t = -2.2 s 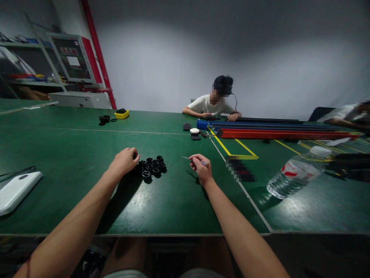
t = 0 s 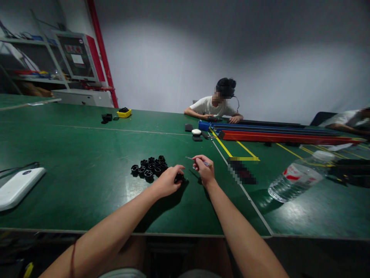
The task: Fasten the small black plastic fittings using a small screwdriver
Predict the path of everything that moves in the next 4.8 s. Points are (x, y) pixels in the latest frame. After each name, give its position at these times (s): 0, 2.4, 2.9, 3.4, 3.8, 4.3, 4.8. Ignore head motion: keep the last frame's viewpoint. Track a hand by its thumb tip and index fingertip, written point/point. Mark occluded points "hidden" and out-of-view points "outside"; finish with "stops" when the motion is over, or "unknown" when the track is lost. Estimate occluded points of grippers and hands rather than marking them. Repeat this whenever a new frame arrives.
right hand: (195, 159)/(192, 160) (196, 159)/(193, 159) (196, 158)/(193, 159) (196, 158)/(193, 159) (198, 157)/(195, 158) (200, 154)/(198, 155) (195, 167)/(197, 165)

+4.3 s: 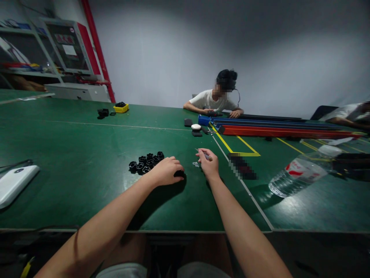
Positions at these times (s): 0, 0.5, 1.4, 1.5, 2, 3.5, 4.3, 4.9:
small silver screwdriver: (204, 154) (203, 158) (203, 157) (203, 157) (203, 156) (193, 159) (191, 159) (189, 159)
left hand: (183, 180)/(184, 173) (180, 166)/(179, 165) (175, 164)/(177, 165) (176, 164)/(177, 165) (177, 165)/(179, 166) (180, 161)/(182, 163) (175, 153)/(173, 155) (175, 154)/(176, 152)
right hand: (199, 150)/(198, 150) (195, 163)/(197, 161) (198, 163)/(196, 160) (197, 163)/(196, 160) (196, 162)/(196, 159) (184, 160)/(188, 161) (189, 157)/(186, 157) (186, 159)/(181, 157)

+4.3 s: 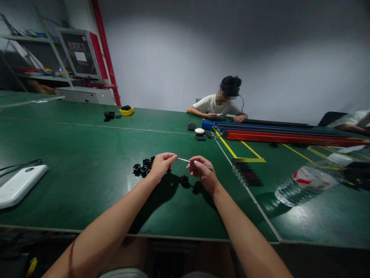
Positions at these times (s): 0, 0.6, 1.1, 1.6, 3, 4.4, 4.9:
small black plastic fitting: (184, 181) (184, 181) (184, 181) (184, 181) (184, 181) (182, 176) (180, 168)
left hand: (179, 156)/(177, 159) (178, 157)/(180, 156) (178, 158)/(180, 156) (177, 157)/(178, 154) (175, 156)/(178, 153) (185, 182)/(187, 175) (182, 172)/(185, 162)
right hand: (193, 161)/(190, 161) (190, 163)/(185, 161) (191, 163)/(186, 160) (191, 164)/(185, 159) (189, 166)/(183, 159) (192, 159)/(192, 158) (193, 158)/(193, 160)

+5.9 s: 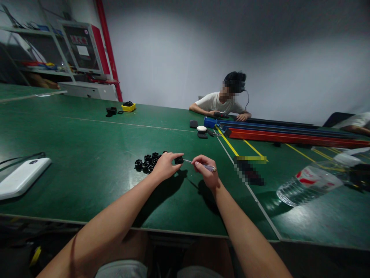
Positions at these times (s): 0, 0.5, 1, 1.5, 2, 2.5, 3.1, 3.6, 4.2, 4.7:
right hand: (195, 163)/(193, 166) (190, 166)/(188, 168) stops

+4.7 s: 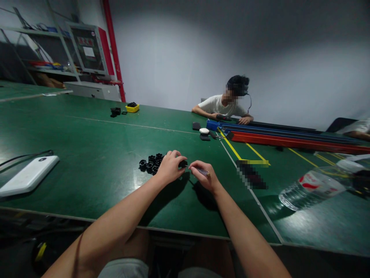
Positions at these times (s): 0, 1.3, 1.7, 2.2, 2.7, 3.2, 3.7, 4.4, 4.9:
small silver screwdriver: (199, 170) (206, 161) stops
small black plastic fitting: (183, 164) (175, 168) (173, 169) (173, 169) (170, 169) (170, 169) (170, 169) (170, 169) hidden
small black plastic fitting: (143, 165) (143, 165) (143, 165) (143, 165) (142, 164) (142, 163) (141, 161) (175, 159) (185, 175)
left hand: (185, 167)/(187, 160) (175, 172)/(178, 168) (173, 171)/(176, 171) (174, 170)/(179, 167) (150, 172)/(153, 149) (145, 168)/(144, 161) (140, 166)/(143, 160) (172, 165)/(179, 158) (182, 180)/(191, 174)
right hand: (191, 169)/(189, 171) (204, 158)/(202, 160) stops

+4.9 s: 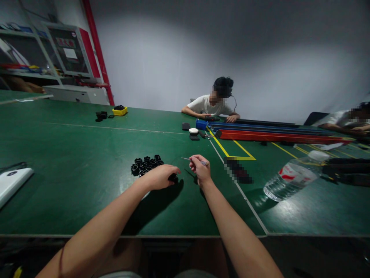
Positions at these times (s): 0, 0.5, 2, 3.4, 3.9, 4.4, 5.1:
left hand: (172, 182)/(180, 175) (178, 185)/(180, 173) (175, 183)/(189, 168) (181, 184)/(188, 170) (181, 172)/(184, 166) (177, 170)/(182, 166) (181, 170)/(184, 169)
right hand: (191, 157)/(189, 159) (191, 157)/(189, 160) (195, 155)/(193, 156) (193, 168)/(192, 165) (194, 168)/(193, 164) (189, 164)/(191, 162) (180, 169)/(187, 166)

